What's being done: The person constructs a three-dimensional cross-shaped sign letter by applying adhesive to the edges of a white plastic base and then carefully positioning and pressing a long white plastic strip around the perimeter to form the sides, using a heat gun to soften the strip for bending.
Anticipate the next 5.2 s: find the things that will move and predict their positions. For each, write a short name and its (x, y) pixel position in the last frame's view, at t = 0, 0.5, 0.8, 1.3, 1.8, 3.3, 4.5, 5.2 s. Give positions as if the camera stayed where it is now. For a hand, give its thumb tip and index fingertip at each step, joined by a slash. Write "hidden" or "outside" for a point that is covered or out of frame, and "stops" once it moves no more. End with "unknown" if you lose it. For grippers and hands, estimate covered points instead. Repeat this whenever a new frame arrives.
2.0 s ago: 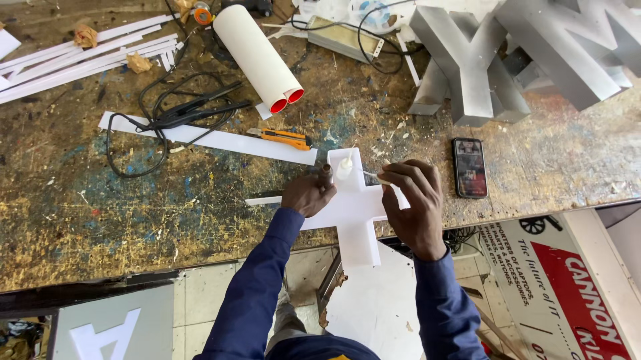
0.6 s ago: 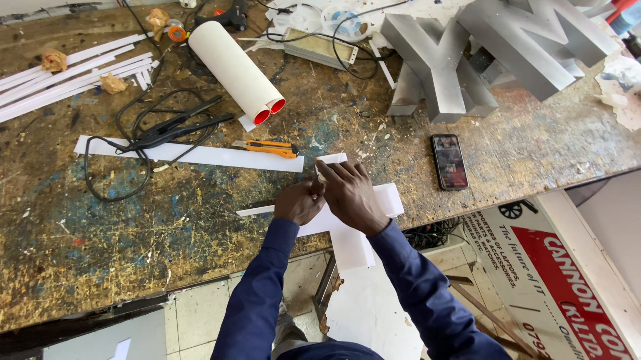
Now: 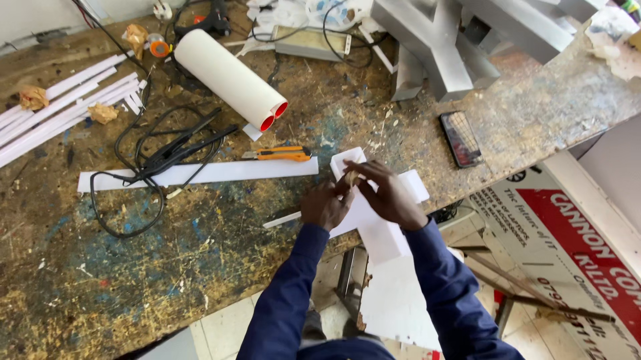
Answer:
white plastic cross-shaped letter: (371, 215) (371, 215) (371, 215) (371, 215) (371, 215) (371, 215) (371, 203) (371, 202)
small brown spray bottle: (346, 183) (349, 181) (347, 178) (347, 176) (348, 181) (349, 182) (381, 107) (380, 104)
right hand: (357, 180)/(345, 163) (351, 178)/(351, 163) (349, 175)/(351, 166) (351, 179)/(351, 164) (365, 178)/(356, 169) (345, 187)/(351, 172) (381, 119)/(381, 107) (379, 162)/(374, 147)

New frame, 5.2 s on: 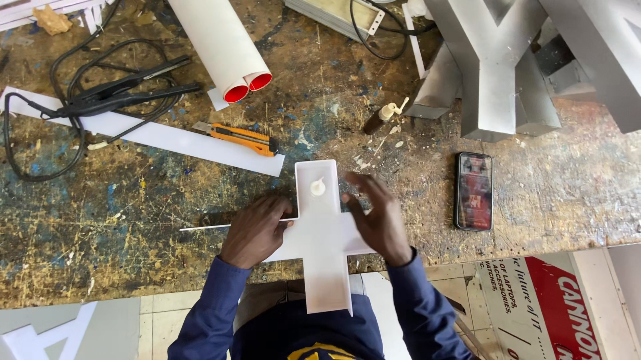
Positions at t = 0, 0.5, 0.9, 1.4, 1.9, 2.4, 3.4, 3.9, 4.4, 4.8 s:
white plastic cross-shaped letter: (322, 236) (328, 226) (340, 209) (335, 198) (333, 194) (330, 191) (341, 198) (345, 202) (346, 202) (343, 207)
white glue bottle with long nozzle: (317, 188) (317, 188) (317, 188) (317, 188) (317, 188) (317, 188) (323, 150) (348, 154) (395, 135) (393, 133)
left hand: (287, 225)/(288, 215) (294, 217)/(291, 210) (308, 205)/(303, 200) (291, 204)/(295, 199) (267, 235)/(273, 216) (269, 234)/(271, 217) (267, 219)/(269, 209) stops
right hand: (346, 194)/(347, 171) (339, 185)/(337, 170) (354, 172)/(348, 154) (325, 172)/(329, 147) (330, 170)/(330, 149) (328, 174)/(330, 150) (324, 169)/(330, 154) (335, 168)/(341, 150) (393, 147)/(401, 139) (401, 153)/(405, 130)

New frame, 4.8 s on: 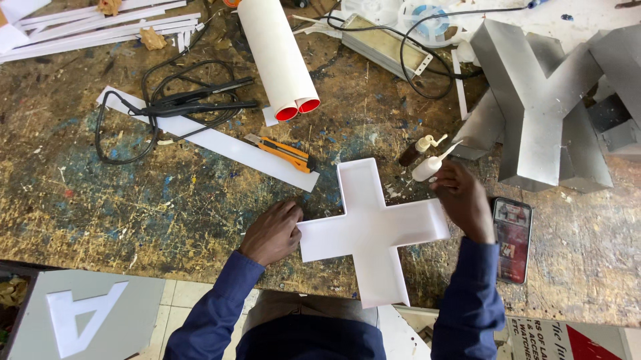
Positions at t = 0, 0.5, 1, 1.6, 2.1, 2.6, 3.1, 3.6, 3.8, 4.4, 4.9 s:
white plastic cross-shaped letter: (369, 229) (365, 218) (368, 207) (361, 233) (357, 247) (317, 194) (327, 196) (348, 207) (348, 204) (338, 202) (344, 208)
black corded hair straightener: (193, 101) (193, 101) (191, 101) (263, 131) (346, 217) (304, 217) (324, 227) (342, 228) (331, 222) (318, 234) (319, 239)
left hand: (294, 231)/(297, 225) (294, 226)/(296, 221) (308, 231)/(305, 217) (295, 228)/(298, 225) (281, 231)/(294, 224) (251, 225)/(260, 203) (271, 232)/(277, 215) (285, 235)/(291, 229) (286, 235)/(290, 227) (275, 228)/(294, 212) (284, 237)/(301, 211)
right hand: (433, 187)/(440, 165) (313, 248)/(297, 220) (193, 123)/(180, 91) (262, 176)/(266, 127) (324, 245)/(321, 218) (287, 234)/(293, 201) (300, 248)/(309, 207) (323, 253)/(327, 203) (313, 248)/(319, 200) (299, 261)/(302, 211) (302, 269)/(302, 216)

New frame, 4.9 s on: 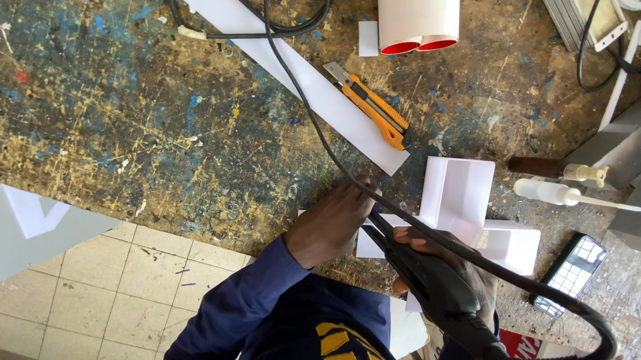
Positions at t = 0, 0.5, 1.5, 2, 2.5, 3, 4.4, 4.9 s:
left hand: (345, 218)/(377, 195) (349, 220)/(379, 192) (364, 235)/(378, 196) (359, 229)/(380, 190) (359, 223)/(375, 203) (355, 225)/(380, 192) (355, 242)/(368, 207) (364, 227)/(364, 203)
right hand: (390, 294)/(415, 239) (386, 292)/(414, 238) (387, 290)/(410, 237) (385, 293)/(408, 235) (380, 283)/(403, 238) (382, 287)/(401, 237) (380, 281)/(406, 239) (380, 280)/(405, 239)

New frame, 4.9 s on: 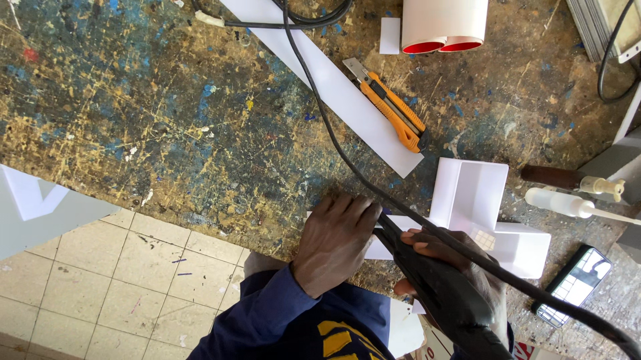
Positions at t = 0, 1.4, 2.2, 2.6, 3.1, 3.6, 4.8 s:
white plastic cross-shaped letter: (462, 226) (466, 224) (462, 225) (464, 222) (481, 245) (472, 239) (498, 273)
black corded hair straightener: (441, 285) (479, 279) (440, 285) (448, 289) (488, 304) (476, 299) (486, 302)
left hand: (374, 230)/(376, 205) (360, 220)/(368, 223) (352, 226)/(375, 206) (356, 230)/(377, 215) (307, 192)/(311, 180) (357, 225)/(372, 212) (249, 218)/(274, 198)
right hand: (391, 284)/(419, 245) (436, 299)/(477, 247) (390, 293)/(421, 253) (395, 296)/(432, 245) (427, 306)/(470, 263) (431, 306)/(460, 262) (449, 315)/(458, 270)

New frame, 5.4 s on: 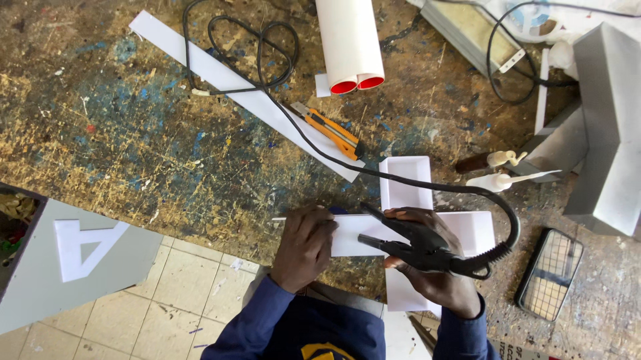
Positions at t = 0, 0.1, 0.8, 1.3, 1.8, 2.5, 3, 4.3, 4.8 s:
white plastic cross-shaped letter: (409, 225) (410, 226) (409, 197) (415, 229) (413, 240) (417, 238) (415, 232) (403, 225) (401, 224)
black corded hair straightener: (416, 245) (418, 244) (393, 196) (400, 210) (439, 237) (395, 234) (390, 226) (375, 234) (372, 236)
left hand: (326, 231)/(335, 227) (325, 227)/(332, 216) (331, 236)/(333, 237) (317, 236)/(322, 228) (325, 212)/(334, 193) (337, 222)/(345, 215) (337, 222)/(344, 213) (343, 236)/(346, 209) (341, 232)/(345, 211)
right hand: (379, 261)/(392, 221) (382, 259)/(392, 220) (367, 218)/(376, 173) (375, 231)/(379, 200) (404, 261)/(413, 225) (368, 256)/(370, 222) (356, 251)/(359, 211) (345, 254)/(351, 218) (344, 254)/(349, 218)

